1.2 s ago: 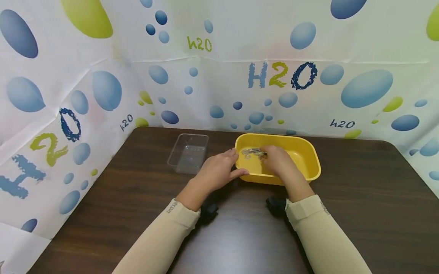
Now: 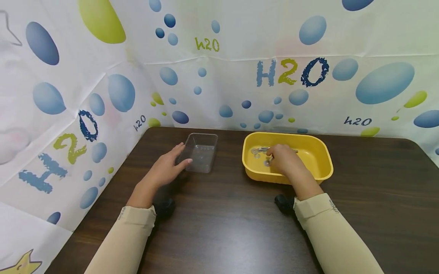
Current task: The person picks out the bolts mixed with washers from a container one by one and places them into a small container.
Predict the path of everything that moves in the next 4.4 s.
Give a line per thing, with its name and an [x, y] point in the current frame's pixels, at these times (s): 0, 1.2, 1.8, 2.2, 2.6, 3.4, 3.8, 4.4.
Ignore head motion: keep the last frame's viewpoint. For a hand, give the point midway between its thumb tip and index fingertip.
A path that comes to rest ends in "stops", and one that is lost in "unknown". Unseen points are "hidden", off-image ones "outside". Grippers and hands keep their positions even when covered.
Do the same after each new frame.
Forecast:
silver bolt: [270, 158] [229, 139] [201, 158] [201, 161] [201, 162] [200, 160] [201, 147] [201, 147]
right hand: [263, 158] [219, 140] [192, 158] [192, 161] [193, 162] [192, 162] [198, 156] [237, 138]

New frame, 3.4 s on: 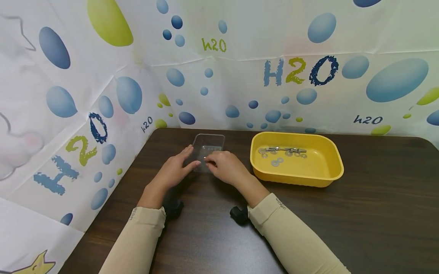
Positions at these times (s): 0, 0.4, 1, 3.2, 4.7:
silver bolt: [207, 161] [208, 148] stops
silver bolt: hidden hidden hidden [261, 156] [260, 144]
right hand: [200, 163] [206, 157] [244, 139] [251, 156] [250, 146]

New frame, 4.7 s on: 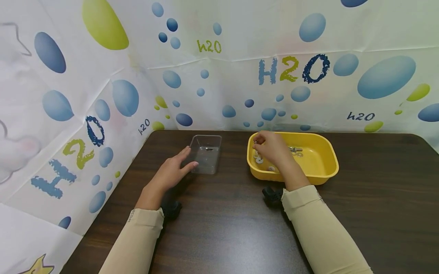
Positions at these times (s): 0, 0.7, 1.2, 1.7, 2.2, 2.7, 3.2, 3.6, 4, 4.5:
silver bolt: [257, 142] [221, 141] [210, 158] [209, 161] [209, 161] [209, 161] [210, 156] [211, 153] [212, 149] [212, 149]
right hand: [247, 144] [214, 143] [203, 160] [203, 162] [202, 160] [202, 160] [202, 160] [202, 160] [211, 150] [241, 131]

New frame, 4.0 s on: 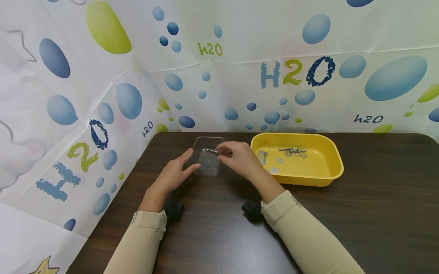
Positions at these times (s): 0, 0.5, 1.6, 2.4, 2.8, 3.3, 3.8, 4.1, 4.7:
silver bolt: [265, 156] hidden [264, 157] [264, 157] [263, 159] [260, 148] [258, 141] [257, 138] [243, 134]
right hand: [212, 153] [242, 134] [258, 159] [261, 160] [258, 162] [254, 151] [251, 142] [250, 140] [235, 136]

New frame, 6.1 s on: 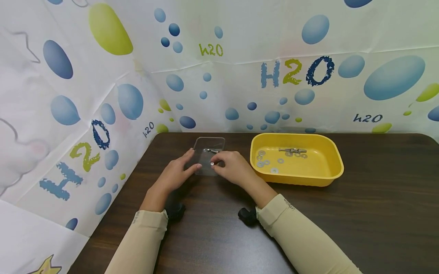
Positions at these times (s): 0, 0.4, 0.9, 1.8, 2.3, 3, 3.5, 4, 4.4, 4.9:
silver bolt: [213, 164] [213, 165] [213, 165] [213, 152] stops
right hand: [206, 165] [207, 165] [207, 165] [207, 164] [209, 161] [244, 141] [279, 140] [288, 149] [285, 153] [285, 156]

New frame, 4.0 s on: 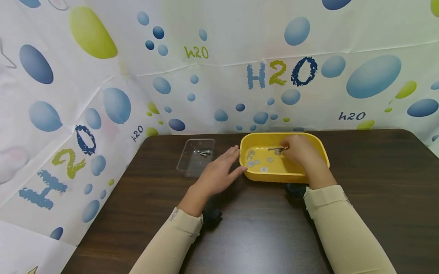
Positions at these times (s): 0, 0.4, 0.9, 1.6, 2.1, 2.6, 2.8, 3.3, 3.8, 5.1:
silver bolt: [280, 151] [280, 151] [279, 152] [277, 152] [266, 142] [231, 143] [213, 149] [202, 162] [201, 164] [208, 162]
right hand: [276, 149] [273, 152] [273, 155] [269, 156] [256, 144] [221, 144] [207, 150] [192, 163] [193, 164] [203, 159]

